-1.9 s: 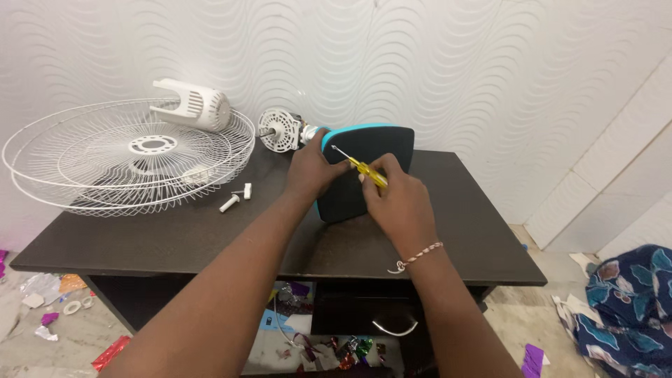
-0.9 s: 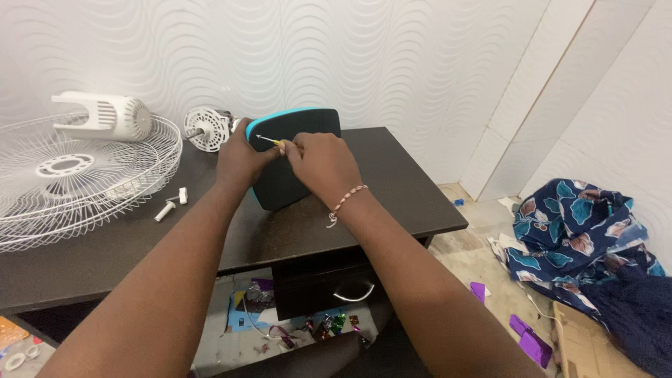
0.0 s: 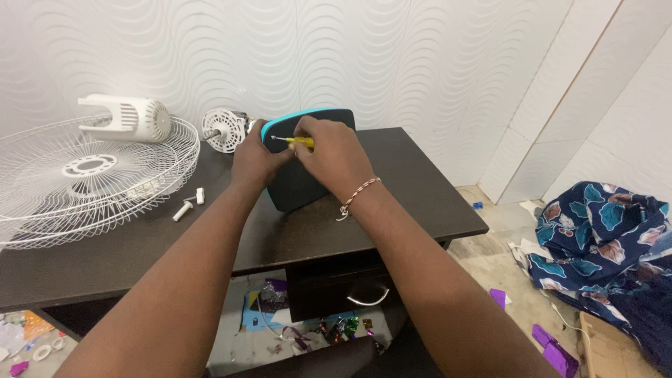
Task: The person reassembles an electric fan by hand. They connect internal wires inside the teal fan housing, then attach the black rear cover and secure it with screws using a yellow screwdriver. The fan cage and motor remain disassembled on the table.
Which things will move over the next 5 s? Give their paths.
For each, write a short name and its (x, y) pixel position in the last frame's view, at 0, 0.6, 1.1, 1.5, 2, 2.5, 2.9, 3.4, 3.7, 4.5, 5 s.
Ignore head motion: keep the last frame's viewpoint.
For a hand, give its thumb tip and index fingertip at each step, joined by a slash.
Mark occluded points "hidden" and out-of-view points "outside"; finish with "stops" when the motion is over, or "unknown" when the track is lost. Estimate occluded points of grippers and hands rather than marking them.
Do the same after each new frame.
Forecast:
left hand: (296, 152)/(275, 133) (292, 152)/(271, 126) (292, 153)/(269, 122) (297, 155)/(265, 120) (298, 150)/(266, 117) (297, 153)/(268, 116) (298, 152)/(269, 118) stops
right hand: (289, 143)/(300, 138) (292, 143)/(306, 135) (289, 149)/(309, 146) (295, 140)/(306, 154) (294, 143)/(310, 140) (296, 153)/(312, 141) (292, 144)/(303, 142) (286, 140)/(305, 142) (289, 144)/(301, 135) (291, 150)/(295, 141) (285, 150)/(291, 155)

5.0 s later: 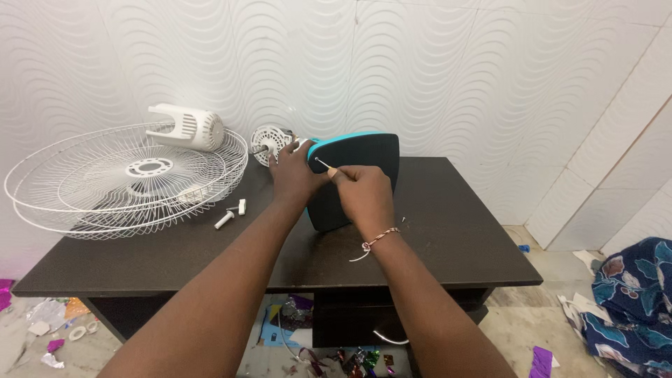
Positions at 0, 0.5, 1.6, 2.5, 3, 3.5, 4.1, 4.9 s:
teal fan body with black base cover: (353, 177) (352, 178) (356, 171) (352, 156) (348, 140) (342, 141) (342, 141) (346, 144)
yellow screwdriver: (333, 170) (420, 188) (440, 217) stops
small silver screw: (316, 159) (319, 156) (327, 149) (319, 121) (322, 94) (310, 94) (311, 95) (316, 96)
small silver screw: hidden (384, 207) (387, 200) (393, 186) (390, 184) (389, 183) (401, 183) (392, 186)
left hand: (337, 173)/(313, 143) (342, 173)/(319, 147) (340, 197)/(317, 176) (333, 182)/(322, 186) (341, 170)/(313, 165) (381, 180)/(371, 172) (381, 183)/(353, 179) (386, 184)/(367, 176)
right hand: (331, 174)/(336, 179) (418, 191)/(427, 183) (387, 205)/(396, 202) (395, 185)/(397, 188) (391, 183)/(393, 186) (391, 183)/(392, 183) (404, 184)/(404, 173) (390, 187)/(393, 186)

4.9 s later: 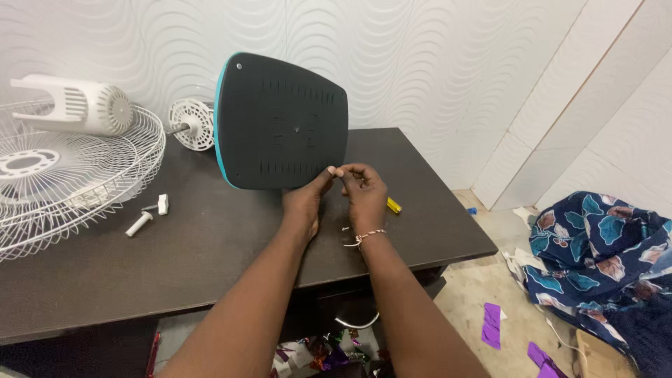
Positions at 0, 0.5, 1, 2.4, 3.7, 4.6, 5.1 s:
yellow screwdriver: (392, 204) (392, 204) (392, 204) (392, 204) (368, 181) stops
right hand: (336, 171)/(340, 170) (340, 171)/(339, 167) (338, 173)/(336, 170) (334, 174)/(337, 171) (365, 188)/(373, 178) (372, 189)/(373, 182) (370, 189)/(374, 180)

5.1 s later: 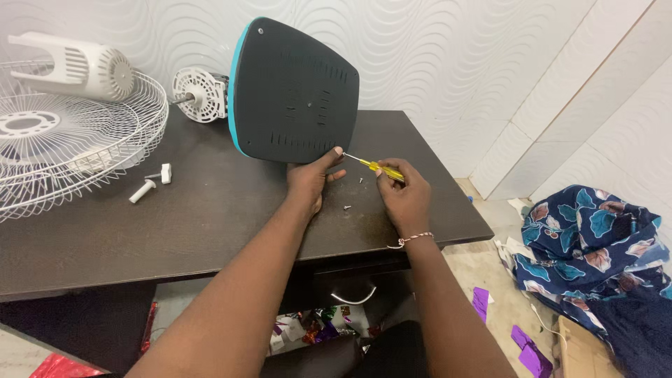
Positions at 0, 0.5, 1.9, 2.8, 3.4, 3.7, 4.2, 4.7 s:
left hand: (340, 151)/(327, 144) (342, 151)/(332, 147) (339, 151)/(321, 148) (339, 151)/(323, 147) (337, 154)/(315, 151) (338, 152)/(322, 147) (338, 152)/(319, 151) (340, 151)/(326, 146)
right hand: (378, 173)/(382, 163) (379, 159)/(388, 158) (390, 153)/(395, 147) (381, 154)/(390, 152) (372, 156)/(380, 166) (379, 158)/(379, 184) (373, 162)/(383, 153) (370, 158)/(384, 168)

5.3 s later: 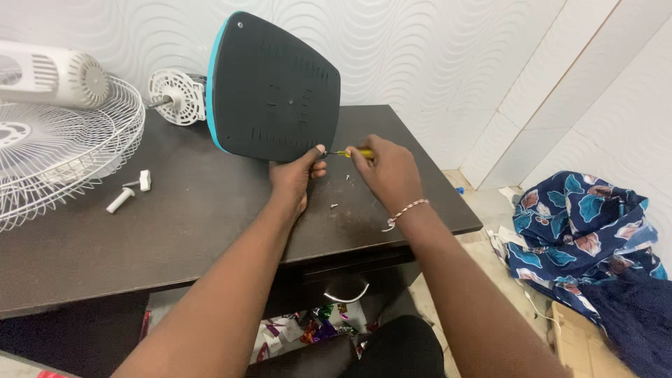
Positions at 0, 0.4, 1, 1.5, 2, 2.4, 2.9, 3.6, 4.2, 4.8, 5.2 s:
right hand: (349, 151)/(364, 151) (360, 159)/(370, 150) (355, 154)/(367, 171) (349, 154)/(362, 152) (355, 162)/(363, 155) (351, 152)/(363, 164) (348, 164)/(355, 153) (347, 161)/(359, 166) (358, 159)/(360, 153) (354, 166)/(363, 160) (350, 164)/(357, 164)

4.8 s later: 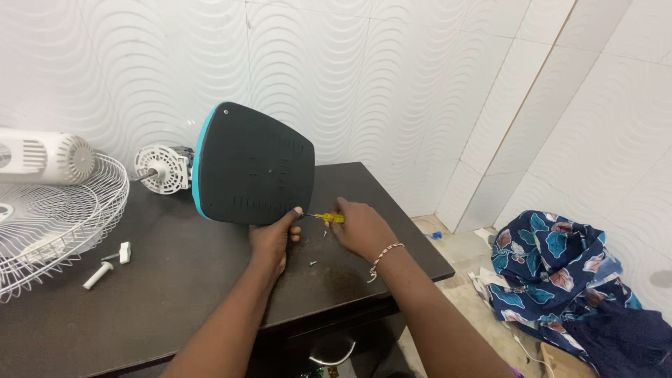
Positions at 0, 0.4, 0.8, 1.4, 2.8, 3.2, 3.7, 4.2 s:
yellow screwdriver: (330, 217) (325, 218) (322, 218) (322, 217) (319, 215) (323, 215) (342, 223) (326, 222)
small silver screw: (226, 111) (231, 112) (228, 114) (233, 111) (232, 112) (224, 112) (241, 110) (245, 112)
left hand: (298, 211)/(284, 208) (300, 212)/(284, 210) (300, 212)/(284, 211) (302, 213)/(279, 209) (302, 211)/(287, 210) (301, 210)/(276, 214) (304, 214)/(278, 214) (288, 200)/(287, 211)
right hand: (329, 223)/(338, 217) (326, 221)/(333, 221) (324, 218)/(342, 229) (321, 220)/(332, 222) (318, 215)/(328, 215) (327, 211)/(335, 219) (338, 226)/(346, 220) (330, 236)/(322, 233)

